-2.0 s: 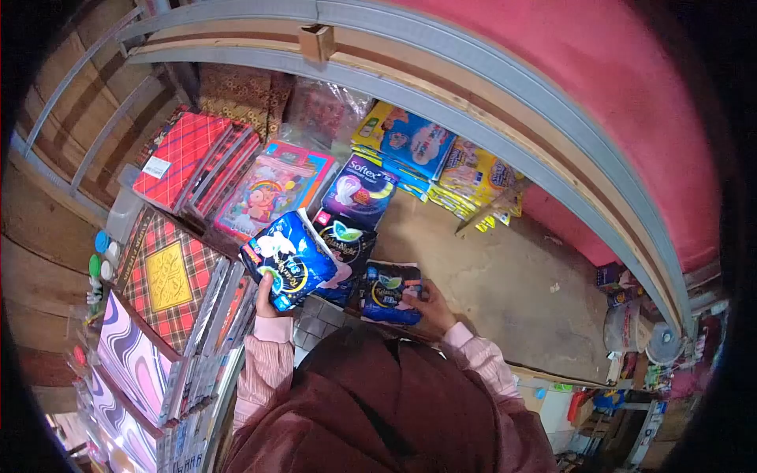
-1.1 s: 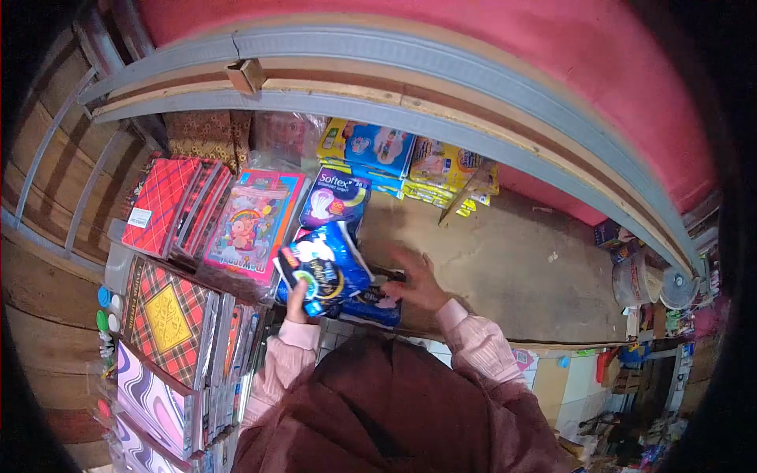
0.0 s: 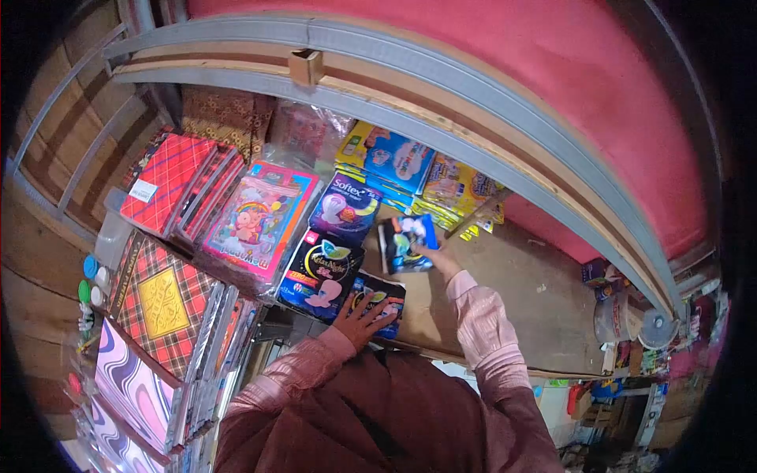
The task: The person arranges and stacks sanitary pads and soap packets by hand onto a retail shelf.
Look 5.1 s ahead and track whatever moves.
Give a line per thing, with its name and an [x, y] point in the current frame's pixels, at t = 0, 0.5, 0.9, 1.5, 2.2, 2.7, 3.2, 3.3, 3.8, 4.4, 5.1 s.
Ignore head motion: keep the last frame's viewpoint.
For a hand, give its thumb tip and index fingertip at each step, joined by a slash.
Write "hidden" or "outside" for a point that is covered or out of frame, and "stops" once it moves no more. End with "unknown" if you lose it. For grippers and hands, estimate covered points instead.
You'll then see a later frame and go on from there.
blue Relax Night sanitary pad pack: [408, 244] [405, 250] [403, 250] [390, 257] stops
right hand: [412, 249]/[422, 230] [423, 234]/[423, 214] [415, 256]/[409, 219] [392, 262]/[396, 233] [436, 273]/[451, 251] [494, 435]/[495, 429] outside outside outside outside outside

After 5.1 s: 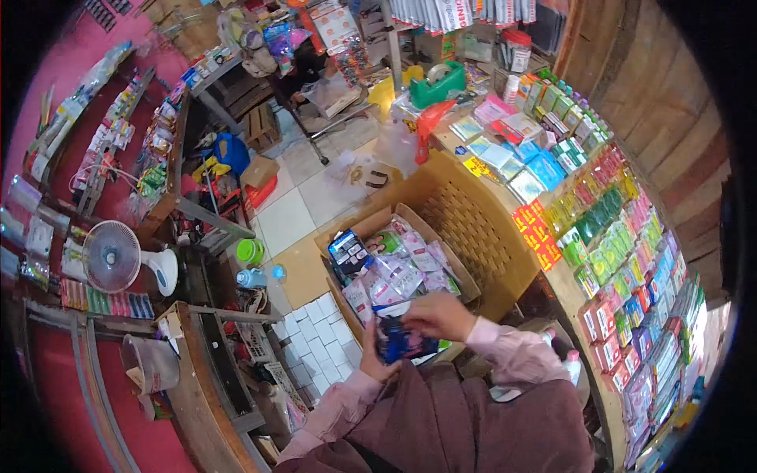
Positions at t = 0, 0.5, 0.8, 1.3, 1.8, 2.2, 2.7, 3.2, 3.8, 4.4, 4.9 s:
pair of blue sanitary pad packs: [403, 333] [353, 377] [341, 394] [326, 465] outside outside outside outside outside outside outside
blue Relax Night sanitary pad pack: [348, 254] [345, 252] [356, 251] [322, 358] outside outside outside outside outside stops
left hand: [404, 359]/[372, 315] [339, 388]/[332, 377] [323, 411]/[317, 399] outside outside outside outside outside outside outside outside
right hand: [413, 328]/[410, 321] [344, 275]/[335, 255] [361, 262]/[356, 253] [331, 384]/[324, 374] outside outside outside outside outside outside outside

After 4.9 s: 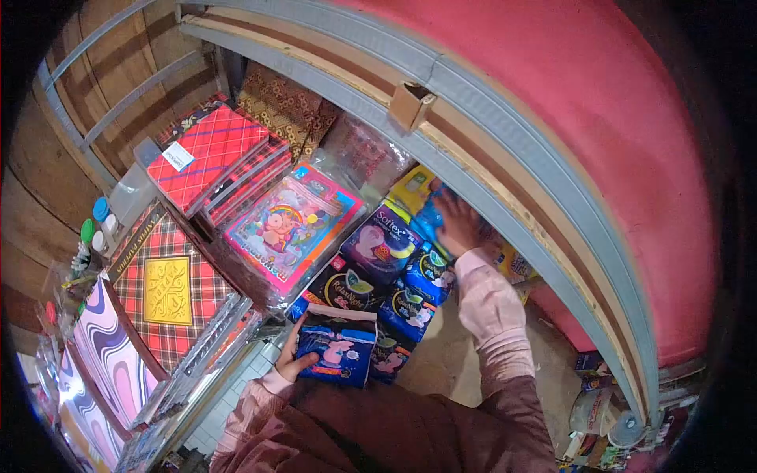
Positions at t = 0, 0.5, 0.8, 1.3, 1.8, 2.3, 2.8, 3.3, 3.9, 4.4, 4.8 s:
pair of blue sanitary pad packs: [337, 346] [340, 345] [336, 349] [338, 341] [424, 375] [460, 399] [448, 394] [444, 386] [428, 380] [471, 313] [439, 270]
blue and yellow diaper packet: [431, 206] [432, 201] [429, 199] [448, 206] stops
left hand: [317, 359]/[307, 317] [320, 354]/[308, 311] [318, 359]/[304, 313] [321, 354]/[306, 312] [409, 400]/[416, 332] [407, 410]/[453, 405] [374, 388]/[399, 357] [368, 379]/[396, 360] [373, 386]/[398, 361] [366, 384]/[395, 361] unknown
right hand: [439, 230]/[437, 201] [446, 226]/[452, 189] [439, 227]/[445, 187] [415, 309]/[427, 273] [472, 375]/[448, 363] [482, 398]/[465, 382] [453, 405]/[469, 381] [436, 409]/[463, 378] [443, 389]/[455, 368] [493, 322]/[501, 310] [454, 281]/[475, 265]

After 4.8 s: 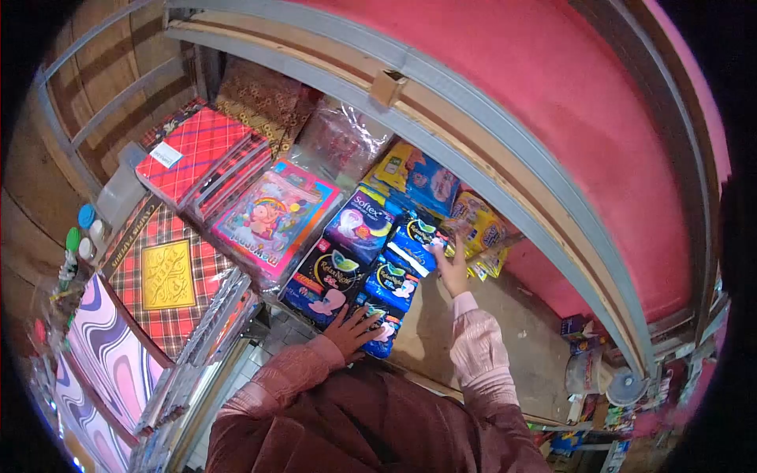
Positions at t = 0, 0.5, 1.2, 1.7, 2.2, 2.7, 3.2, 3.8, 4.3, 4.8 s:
right hand: [433, 248]/[450, 233] [424, 282]/[447, 248] outside outside outside outside outside outside outside outside

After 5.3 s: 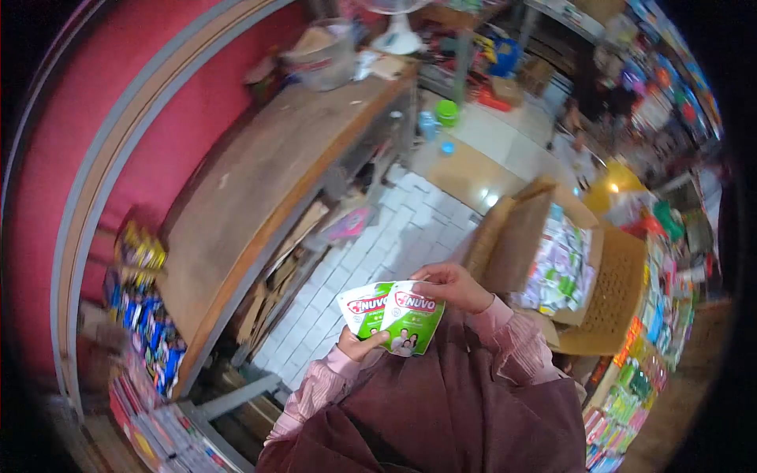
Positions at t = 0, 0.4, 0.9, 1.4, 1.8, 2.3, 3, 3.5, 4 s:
green Nuvo soap pouch: [365, 310] [234, 396] [192, 389] [184, 394] [147, 373] [148, 361] [165, 333] [159, 340] [155, 336]
green Nuvo soap pouch: [413, 317] [242, 386] [169, 333] [163, 340] [170, 338] stops
left hand: [388, 337]/[382, 310] [252, 402]/[242, 392] [192, 394]/[198, 391] [183, 398]/[187, 394] [146, 378]/[150, 374] [147, 365]/[150, 360] [162, 332]/[163, 324] [154, 341]/[157, 334] [150, 339]/[149, 331]
right hand: [416, 290]/[408, 286] [238, 376]/[240, 373] [168, 324]/[171, 322] [162, 334]/[163, 331] [170, 336]/[171, 330] [177, 348]/[173, 341] [162, 326]/[156, 309] [163, 329]/[165, 325] [164, 323]/[159, 316]

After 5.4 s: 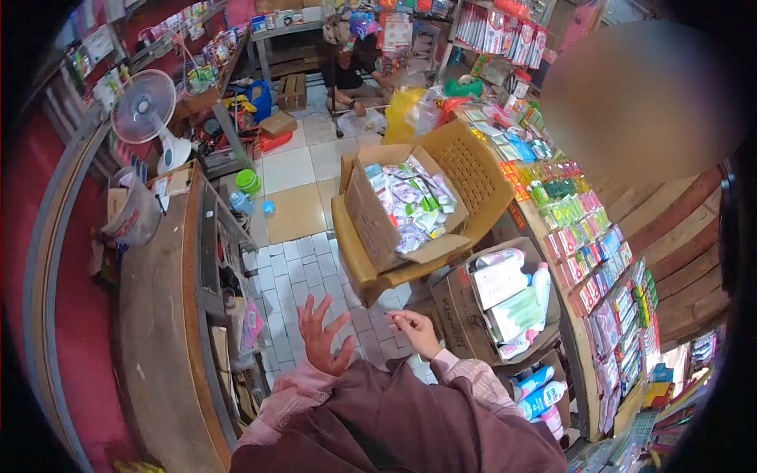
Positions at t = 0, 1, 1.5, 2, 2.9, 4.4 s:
pink and white soap pouch: [406, 193] [406, 193] [400, 186] [405, 190] [390, 195] [398, 214]
left hand: [351, 337]/[346, 316] [384, 207]/[378, 191] [390, 198]/[384, 183] [396, 196]/[391, 181] [383, 185]/[383, 188] [393, 205]/[395, 208]
right hand: [398, 318]/[390, 314] [409, 197]/[410, 188] [406, 203]/[409, 188] [416, 199]/[413, 193] [422, 218]/[414, 199] [422, 211]/[420, 205]

